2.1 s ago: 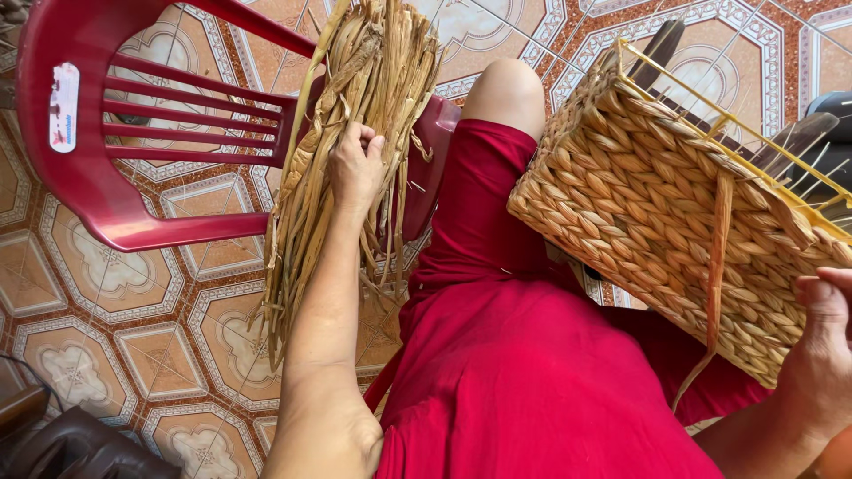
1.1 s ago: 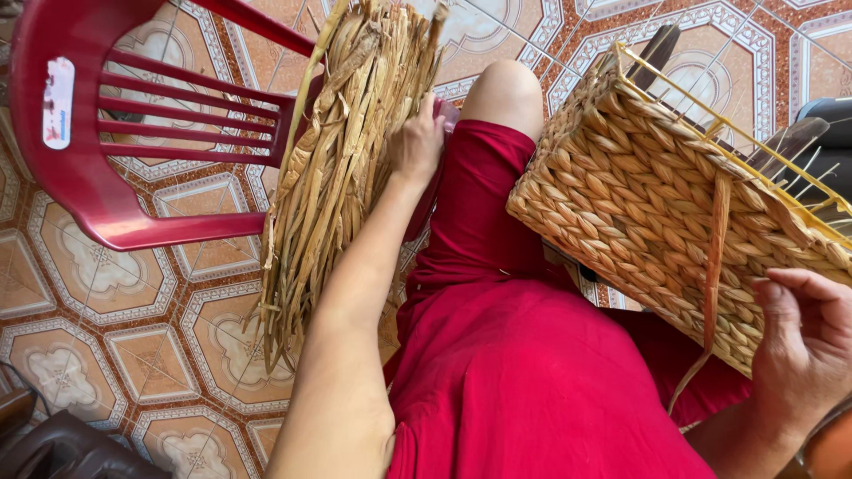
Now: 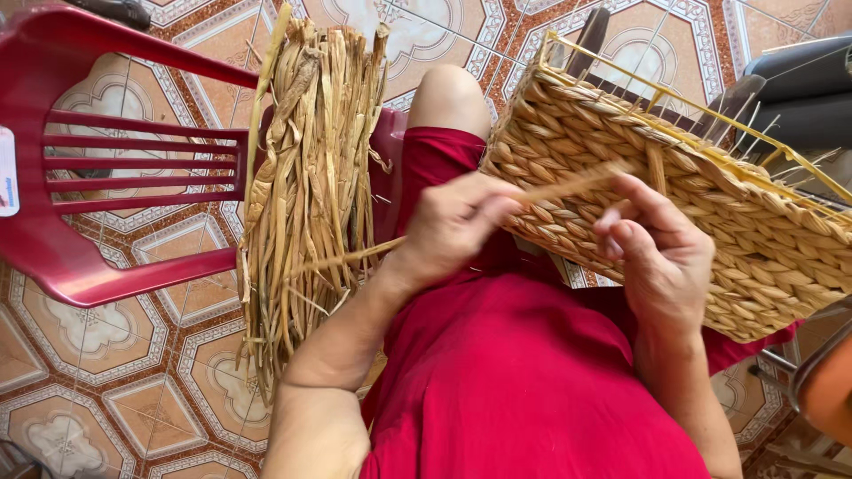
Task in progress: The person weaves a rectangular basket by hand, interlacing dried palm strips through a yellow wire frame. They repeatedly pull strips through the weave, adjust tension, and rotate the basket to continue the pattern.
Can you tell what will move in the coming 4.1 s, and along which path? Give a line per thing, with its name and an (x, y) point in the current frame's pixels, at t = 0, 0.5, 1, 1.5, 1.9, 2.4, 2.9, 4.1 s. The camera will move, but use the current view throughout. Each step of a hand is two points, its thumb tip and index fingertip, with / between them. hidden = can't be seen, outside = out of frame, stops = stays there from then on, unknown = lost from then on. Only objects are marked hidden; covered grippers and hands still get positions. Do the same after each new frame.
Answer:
long dried palm strip: (459, 221) (757, 286) outside (768, 253) (750, 268) (773, 253) (811, 226) (796, 242)
short dried palm strip: (656, 173) (656, 173) (656, 173) (670, 268) (658, 263) (697, 191) (679, 201) (698, 203)
left hand: (503, 203)/(508, 192) (563, 246)/(575, 231) (644, 151)/(656, 132) (646, 161)/(652, 153) (643, 163)/(652, 157) (667, 172)/(680, 153) (666, 152)/(666, 146) (697, 163)/(699, 156)

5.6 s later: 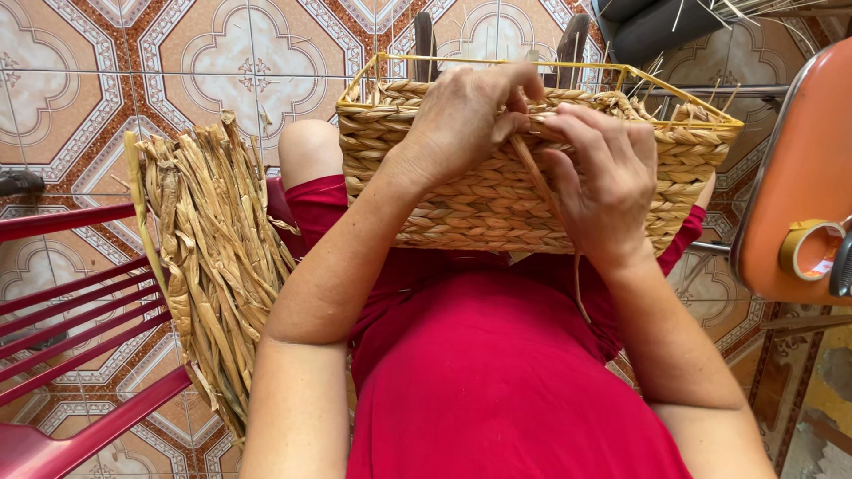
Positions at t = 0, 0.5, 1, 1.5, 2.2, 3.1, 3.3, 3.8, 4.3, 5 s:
long dried palm strip: (559, 200) (608, 260) (616, 249) (632, 146) (605, 221) (600, 164) (602, 161) (577, 125) (545, 98) (555, 128)
short dried palm strip: (552, 122) (542, 173) (567, 215) (618, 238) stops
left hand: (529, 118)/(531, 103) (519, 121)/(525, 115) (534, 132)/(529, 125) (538, 140)/(537, 122) (517, 171)/(524, 161) (515, 164)/(523, 156) (506, 163)/(521, 152) (508, 167)/(513, 156) (512, 167)/(505, 154) (516, 162)/(530, 107)
right hand: (551, 145)/(561, 120) (547, 138)/(546, 140) (553, 162)/(563, 150) (724, 150)/(720, 140) (648, 163)/(649, 163) (564, 160)/(561, 134) (570, 96)/(542, 83) (520, 127)/(518, 116) (555, 57)/(541, 54) (577, 126)/(560, 116)

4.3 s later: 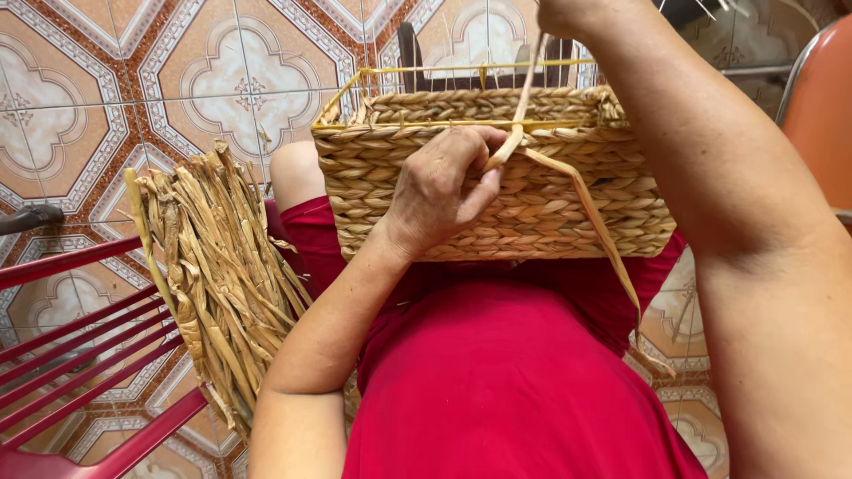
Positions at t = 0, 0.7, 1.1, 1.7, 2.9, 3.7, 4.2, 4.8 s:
long dried palm strip: (524, 96) (540, 124) (546, 130) (557, 120) (520, 125) (509, 124) (499, 124) (500, 121)
left hand: (495, 170)/(485, 158) (498, 165)/(502, 111) (491, 143)/(485, 128) (485, 141)/(486, 125) (478, 130)/(469, 124) (483, 123)/(478, 114) stops
right hand: (534, 52)/(520, 50) (562, 121)/(544, 111) (584, 125)/(573, 128) (584, 113)/(573, 118) (528, 120)/(528, 107) (522, 139)/(528, 131) (499, 130)/(511, 124) (499, 121)/(507, 107)

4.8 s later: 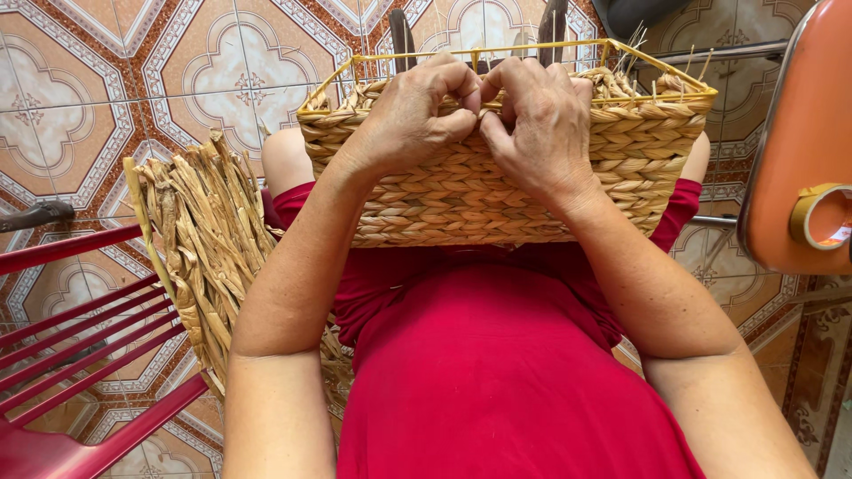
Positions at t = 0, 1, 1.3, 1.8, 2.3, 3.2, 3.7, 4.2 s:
long dried palm strip: (486, 109) (516, 90) (518, 89) (516, 92) (499, 106) (522, 104) (538, 113) (560, 95)
left hand: (470, 111)/(466, 108) (482, 116)/(477, 103) (483, 111)/(478, 96) (487, 122)/(481, 103) (484, 118)/(482, 105) (491, 119)/(482, 99) (481, 113)/(482, 106) (541, 96)/(542, 90)
right hand: (486, 109)/(492, 96) (496, 122)/(502, 118) (502, 122)/(506, 118) (528, 71)/(515, 63) (495, 120)/(502, 106) (533, 103)/(528, 95) (575, 104)/(563, 107) (561, 94)/(545, 101)

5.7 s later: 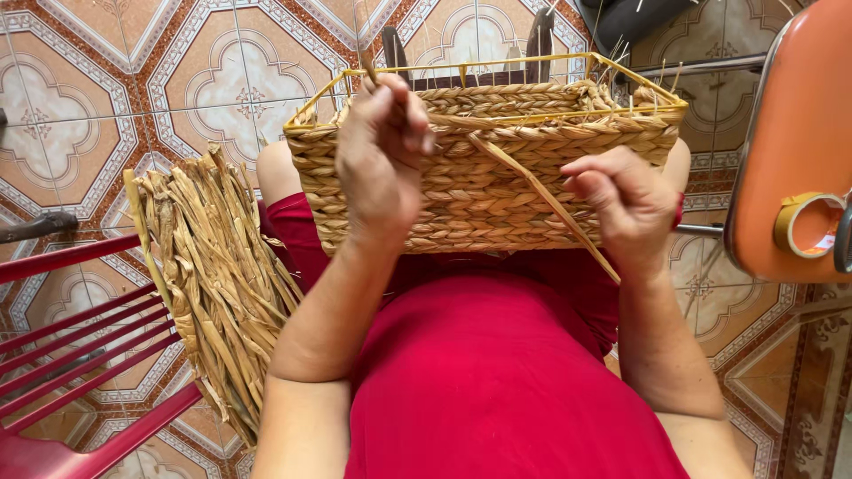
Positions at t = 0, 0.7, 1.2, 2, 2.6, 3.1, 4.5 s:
long dried palm strip: (399, 106) (641, 203) (636, 216) (624, 161) (590, 147) (570, 155) (582, 158)
short dried palm strip: (552, 202) (552, 202) (552, 202) (528, 146) (565, 207) (565, 207) (578, 134)
left hand: (416, 100)/(436, 98) (438, 126)/(426, 110) (440, 120)/(428, 100) (495, 120)/(492, 110) (517, 138)/(529, 121) (513, 122)/(513, 118) (530, 121)/(536, 115)
right hand: (586, 171)/(580, 169) (600, 176)/(571, 157) (586, 188)/(564, 166) (545, 137)/(542, 110) (585, 156)/(604, 139) (588, 165)/(607, 169) (586, 150)/(606, 134)

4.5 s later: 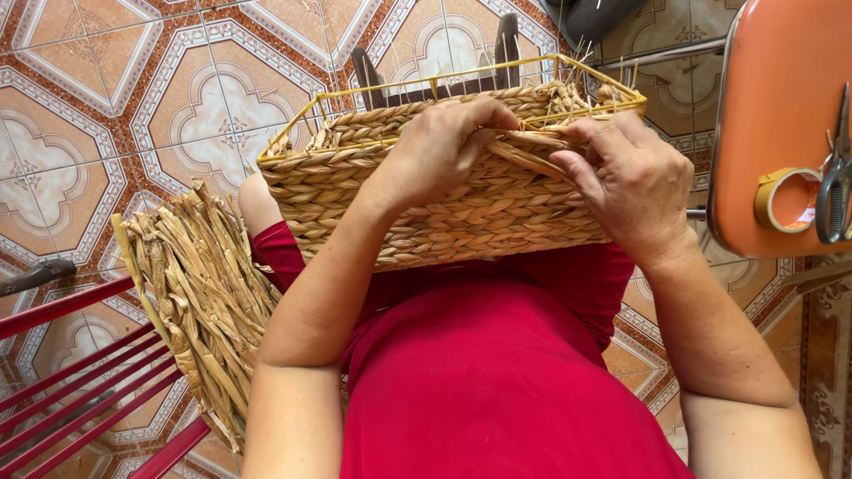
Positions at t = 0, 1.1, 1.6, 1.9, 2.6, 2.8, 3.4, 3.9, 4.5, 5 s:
long dried palm strip: (552, 160) (573, 207) (532, 194) (665, 152) (672, 138) (682, 145) (675, 208) (685, 165) (651, 207) (652, 187)
short dried palm strip: (546, 137) (601, 143) (602, 147) (554, 144) (555, 172) (548, 165) (558, 177) (660, 140) (669, 82) (570, 136)
left hand: (498, 129)/(503, 123) (491, 147)/(485, 148) (512, 141)/(502, 128) (516, 138)/(507, 127) (519, 126)/(512, 122) (520, 128)/(516, 122) (496, 129)/(495, 132) (533, 145)/(522, 133) (525, 128)/(516, 124) (522, 127)/(523, 122)
right hand: (555, 152)/(573, 134) (579, 147)/(590, 145) (533, 205)/(542, 187) (587, 144)/(584, 141) (528, 154)/(527, 137) (567, 156)/(581, 125) (578, 152)/(601, 151) (581, 149)/(587, 145) (545, 147)/(548, 138) (582, 146)/(599, 143)

